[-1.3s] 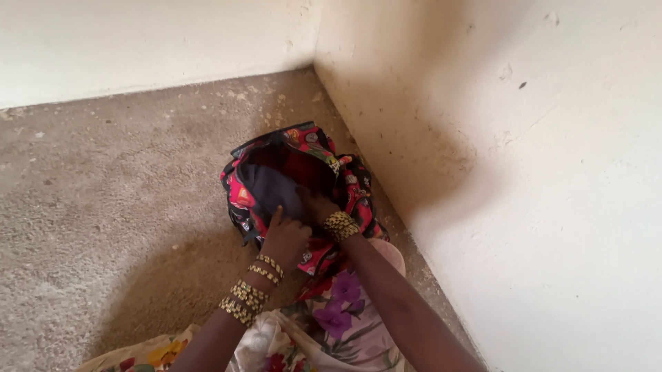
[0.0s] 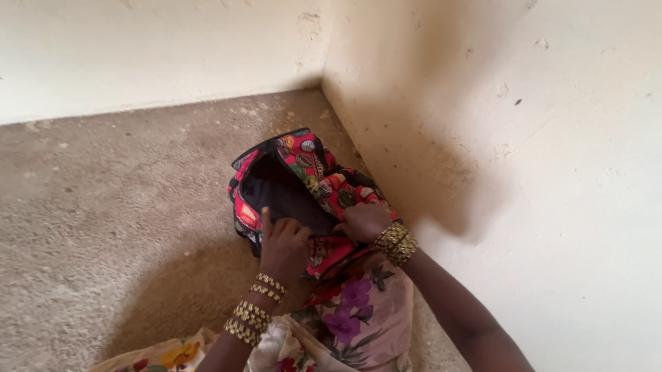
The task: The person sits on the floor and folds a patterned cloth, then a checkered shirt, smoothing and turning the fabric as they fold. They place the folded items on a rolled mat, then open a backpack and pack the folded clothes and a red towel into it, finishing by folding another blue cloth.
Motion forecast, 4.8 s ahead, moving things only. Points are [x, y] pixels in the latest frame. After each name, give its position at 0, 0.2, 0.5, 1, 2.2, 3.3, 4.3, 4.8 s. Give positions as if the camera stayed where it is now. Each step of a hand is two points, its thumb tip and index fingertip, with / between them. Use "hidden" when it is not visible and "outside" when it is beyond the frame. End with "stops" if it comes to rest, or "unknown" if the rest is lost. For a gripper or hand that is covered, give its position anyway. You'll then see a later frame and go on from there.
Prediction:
red patterned backpack: [308, 205] [309, 207] [305, 210] [308, 212] [324, 208] [308, 209] [311, 201] [311, 201]
blue patterned cloth: [284, 200] [286, 203] [290, 211] [293, 214] [314, 220] [292, 182] [179, 278] [169, 273]
left hand: [306, 242]/[306, 238] [332, 246]/[328, 241] [326, 249]/[324, 246] [326, 256]/[323, 243] [279, 145]/[275, 150] [259, 216]/[266, 206] [184, 270]/[182, 263] [148, 280]/[137, 276]
right hand: [339, 229]/[356, 229] [314, 230]/[308, 216] [301, 193]/[302, 174] [306, 211]/[312, 190] [315, 248]/[325, 246] [285, 198]/[292, 188] [239, 271]/[242, 241] [251, 266]/[241, 236]

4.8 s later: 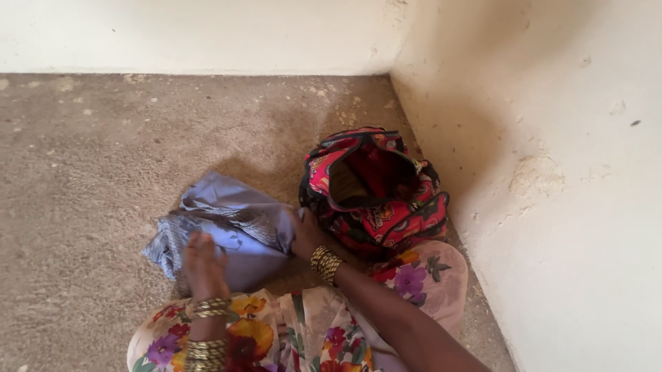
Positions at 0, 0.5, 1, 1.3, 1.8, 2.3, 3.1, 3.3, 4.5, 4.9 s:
blue patterned cloth: [225, 231] [223, 230] [232, 236] [241, 238] [248, 245] [246, 247] [233, 226] [232, 227] [294, 220] [292, 226]
left hand: [209, 234]/[198, 229] [239, 245]/[244, 239] [240, 229]/[235, 217] [264, 235]/[257, 216] [257, 234]/[271, 235] [272, 238]/[272, 219] [271, 235]/[244, 191] [299, 234]/[286, 205] [197, 255]/[194, 236] [155, 266]/[148, 251]
right hand: [293, 239]/[288, 209] [255, 236]/[260, 224] [308, 267]/[294, 261] [317, 257]/[301, 226] [301, 228]/[289, 216] [296, 231]/[281, 211] [337, 192]/[318, 173] [347, 216]/[331, 190] [470, 139]/[473, 127] [458, 162]/[454, 146]

